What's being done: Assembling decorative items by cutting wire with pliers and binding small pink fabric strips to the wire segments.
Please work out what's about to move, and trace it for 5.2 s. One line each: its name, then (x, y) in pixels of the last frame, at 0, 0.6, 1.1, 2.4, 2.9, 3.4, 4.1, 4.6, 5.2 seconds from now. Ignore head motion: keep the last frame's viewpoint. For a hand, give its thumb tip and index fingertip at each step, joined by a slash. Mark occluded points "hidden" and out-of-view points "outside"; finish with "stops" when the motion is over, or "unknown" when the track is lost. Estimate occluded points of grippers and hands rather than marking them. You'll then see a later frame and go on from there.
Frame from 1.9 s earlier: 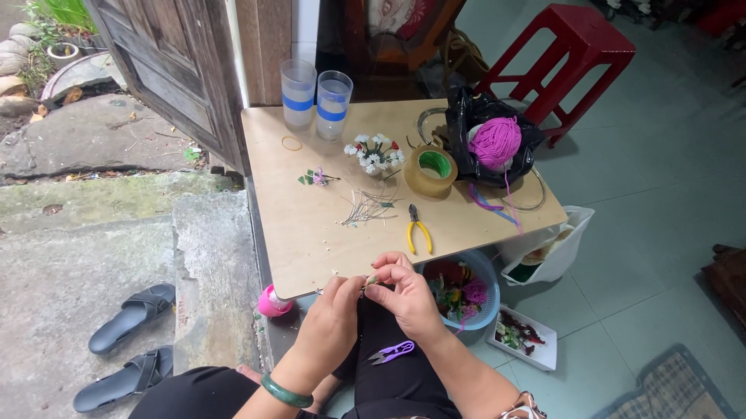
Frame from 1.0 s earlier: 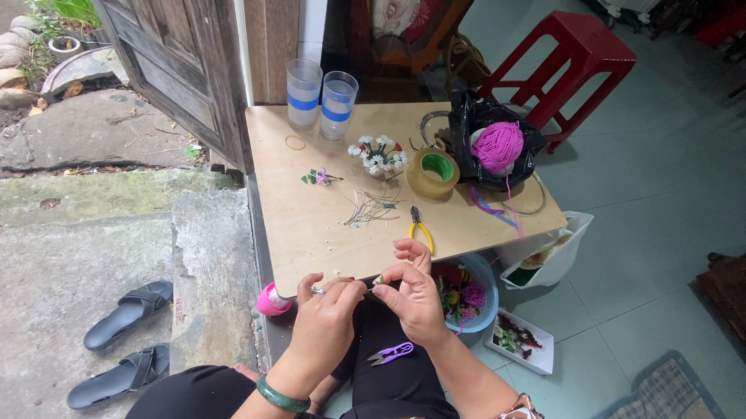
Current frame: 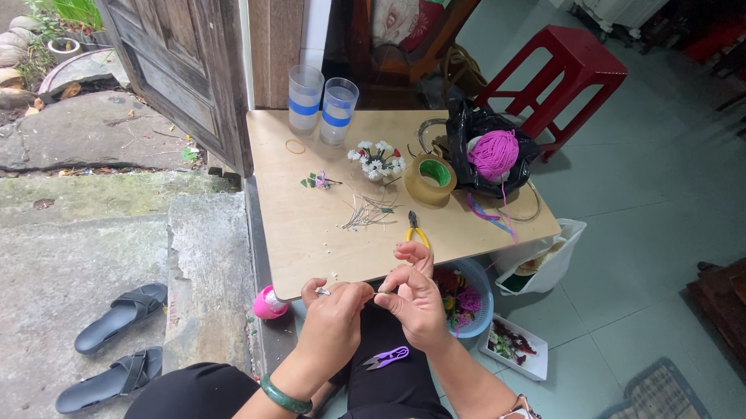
pink yarn flower on wire stem: (373, 292) (375, 289) (386, 293) (399, 315) (370, 306) (368, 294) (369, 303) (336, 283) (369, 275)
left hand: (347, 301)/(367, 299) (362, 293)/(371, 293) (393, 311)/(390, 290) (399, 312)/(405, 325) (370, 302)/(379, 314) (373, 298)/(370, 297) (375, 306)/(369, 309) (339, 272)/(334, 268) (335, 288)/(332, 282)
right hand: (377, 297)/(386, 296) (386, 285)/(388, 285) (401, 275)/(397, 276) (417, 278)/(409, 285) (386, 278)/(384, 277) (381, 276)/(382, 273) (381, 278)/(383, 281) (332, 323)/(333, 307) (409, 265)/(413, 266)

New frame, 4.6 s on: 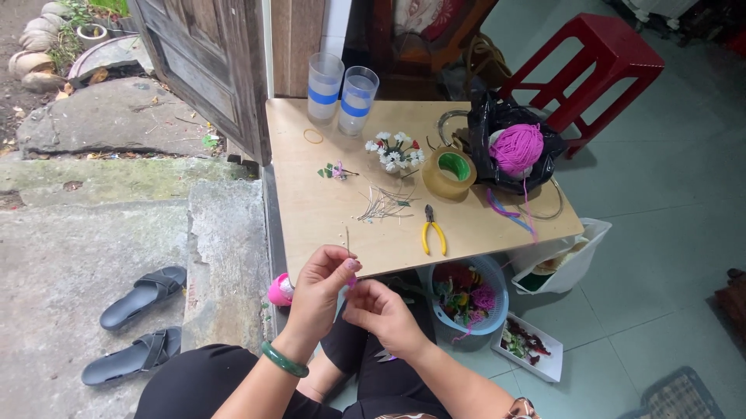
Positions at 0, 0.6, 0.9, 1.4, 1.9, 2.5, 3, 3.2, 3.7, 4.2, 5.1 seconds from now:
pink yarn flower on wire stem: (351, 274) (384, 267) (389, 277) (378, 278) (388, 285) (377, 284) (379, 283) (387, 287) (399, 301) (396, 297) (381, 267)
green floral tape strip: hidden (402, 297) (402, 297) (402, 297) (402, 297) (391, 299) (397, 298) (406, 294) (408, 299) (410, 300) (391, 281)
left hand: (354, 263)/(349, 259) (349, 279)/(347, 272) (347, 272)/(358, 264) (370, 285)/(380, 278) (373, 291)/(371, 303) (368, 297)/(366, 294) (374, 292)/(377, 294) (385, 291)/(402, 285) (397, 304)/(398, 323) (394, 302)/(402, 315) (380, 275)/(388, 274)
right hand: (345, 313)/(347, 297) (425, 259)/(429, 260) (416, 262)/(420, 262) (399, 268)/(402, 269) (406, 269)/(410, 273) (401, 299)/(415, 300) (405, 306)/(416, 294) (408, 303)/(423, 274) (407, 301)/(419, 268) (433, 279)/(405, 266) (397, 281)/(395, 280)

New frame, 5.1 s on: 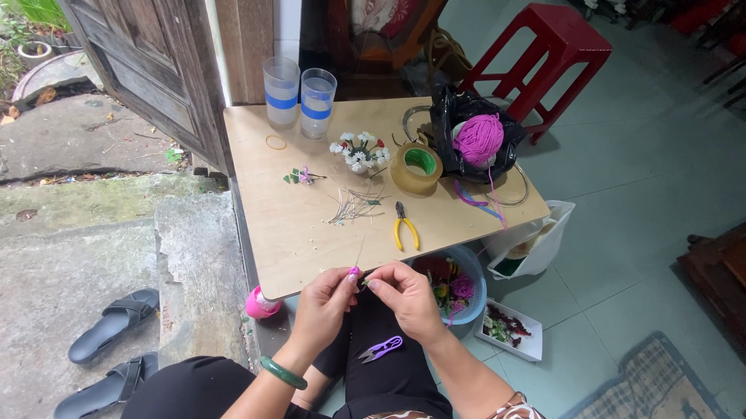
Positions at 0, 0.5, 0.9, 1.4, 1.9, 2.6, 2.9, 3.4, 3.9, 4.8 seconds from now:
pink yarn flower on wire stem: (354, 270) (363, 272) (363, 278) (357, 281) (360, 302) (362, 281) (360, 281) (358, 298) (367, 291) (374, 310)
green floral tape strip: (364, 283) (362, 281) (360, 284) (357, 288) (360, 308) (360, 303) (360, 301) (360, 298) (366, 301) (378, 307)
left hand: (354, 278)/(362, 276) (358, 287)/(363, 265) (357, 284)/(366, 278) (348, 283)/(351, 297) (354, 298)/(375, 302) (351, 294)/(356, 281) (348, 292)/(347, 299) (356, 300)/(353, 314) (363, 301)/(358, 300) (376, 315)/(371, 313)
right hand: (370, 282)/(369, 281) (366, 274)/(365, 281) (365, 279)/(365, 286) (362, 287)/(357, 283) (360, 305)/(356, 294) (363, 285)/(367, 293) (363, 289)/(364, 292) (359, 301)/(360, 298) (366, 294)/(374, 301) (377, 306)/(379, 306)

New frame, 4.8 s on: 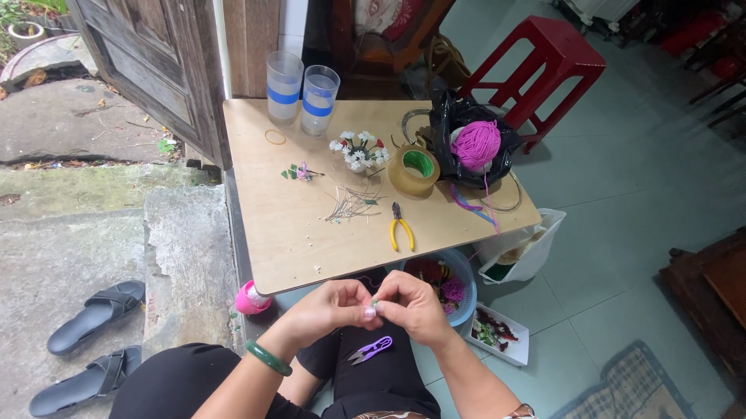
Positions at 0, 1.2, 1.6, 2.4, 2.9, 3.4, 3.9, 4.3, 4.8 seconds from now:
left hand: (374, 313)/(368, 311) (376, 317)/(361, 327) (386, 328)/(374, 290) (372, 308)/(362, 314) (371, 308)/(363, 311) (375, 314)/(370, 318) (372, 301)/(360, 308) (375, 306)/(372, 305) (371, 295)/(368, 305)
right hand: (374, 304)/(376, 305) (374, 312)/(372, 306) (380, 292)/(381, 296) (372, 305)/(375, 304) (373, 301)/(376, 302) (376, 305)/(375, 299) (375, 297)/(376, 300) (378, 294)/(377, 295) (386, 291)/(386, 293)

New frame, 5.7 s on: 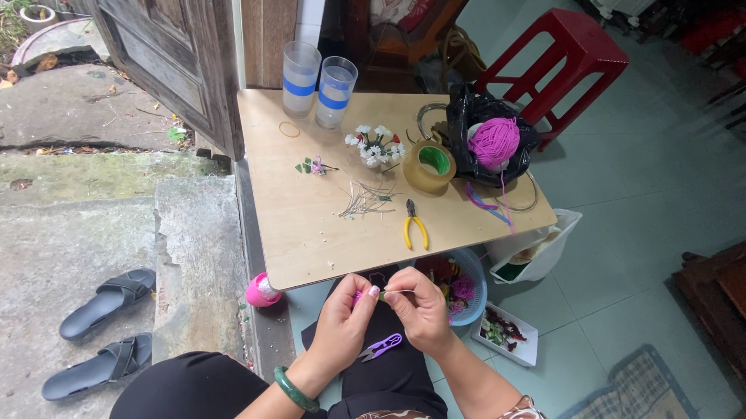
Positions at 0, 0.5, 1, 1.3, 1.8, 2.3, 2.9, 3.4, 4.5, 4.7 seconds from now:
left hand: (373, 291)/(368, 304) (375, 293)/(370, 304) (375, 291)/(373, 301) (368, 285)/(366, 295) (367, 284)/(369, 303) (393, 310)/(371, 295) (373, 296)/(367, 301) (377, 307)/(376, 315) (372, 307)/(370, 298) (365, 304)/(371, 306)
right hand: (389, 294)/(389, 293) (386, 290)/(383, 294) (386, 285)/(384, 293) (390, 281)/(374, 290) (379, 291)/(377, 285) (381, 288)/(382, 292) (378, 289)/(382, 293) (382, 293)/(381, 296) stops

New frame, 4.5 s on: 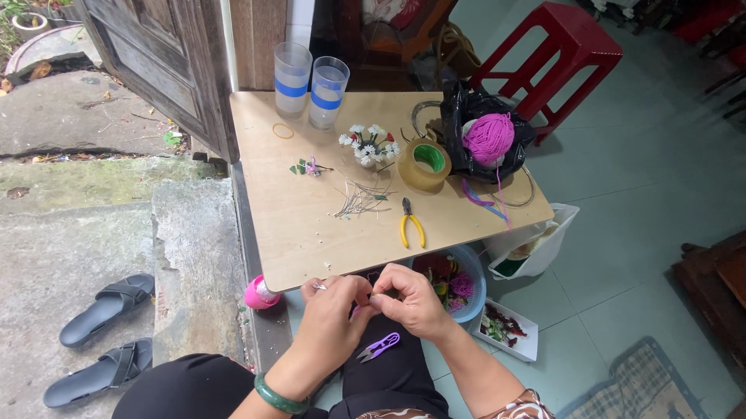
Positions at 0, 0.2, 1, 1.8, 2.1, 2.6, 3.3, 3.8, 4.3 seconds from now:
pink yarn flower on wire stem: (362, 305) (368, 303) (376, 289) (371, 292) (372, 290) (370, 297) (374, 306) (370, 306) (374, 311)
green floral tape strip: hidden hidden (383, 282) (381, 286) (380, 287) (380, 292) (380, 304) hidden hidden
left hand: (369, 307)/(366, 298) (362, 304)/(367, 306) (371, 305)/(370, 286) (380, 309)/(372, 287) (365, 290)/(370, 289) (391, 306)/(379, 281) (375, 309)/(373, 315) (378, 311)/(367, 312) (360, 315)/(371, 318)
right hand: (372, 297)/(377, 300) (378, 300)/(376, 301) (395, 273)/(401, 277) (393, 278)/(400, 285) (393, 280)/(398, 286) (392, 284)/(398, 289) (387, 301)/(387, 297) (381, 297)/(387, 301) (384, 308)/(387, 307)

